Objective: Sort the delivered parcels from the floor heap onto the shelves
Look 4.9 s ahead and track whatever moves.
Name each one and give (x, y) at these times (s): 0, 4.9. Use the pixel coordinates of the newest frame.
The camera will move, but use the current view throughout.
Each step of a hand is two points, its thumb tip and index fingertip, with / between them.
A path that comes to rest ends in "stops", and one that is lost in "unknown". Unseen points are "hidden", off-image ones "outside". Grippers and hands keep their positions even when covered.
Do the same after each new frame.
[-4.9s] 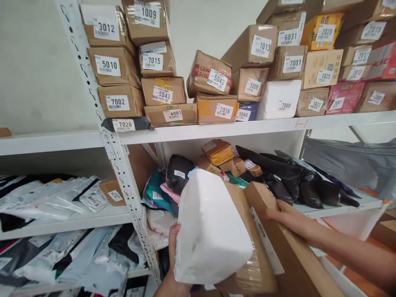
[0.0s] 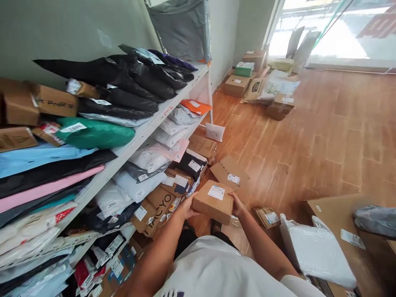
left hand: (198, 193)/(201, 198) outside
right hand: (229, 193)/(224, 198) outside

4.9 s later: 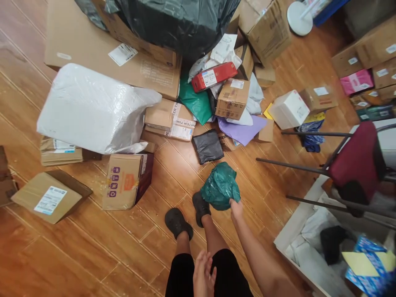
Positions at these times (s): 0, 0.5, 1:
dark green plastic parcel: (220, 186) (212, 253) hidden
left hand: (202, 255)/(203, 249) (177, 268)/(185, 258) unknown
right hand: (230, 198)/(231, 200) outside/(243, 281) outside/(229, 269)

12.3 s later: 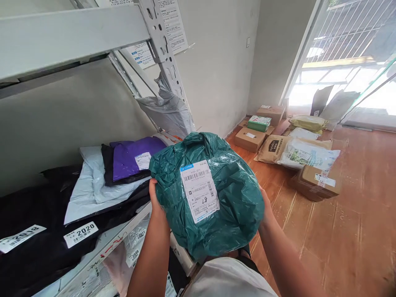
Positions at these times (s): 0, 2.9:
purple mailer bag: (136, 158) (126, 156)
left hand: (159, 176)/(164, 177) (130, 169)/(128, 166)

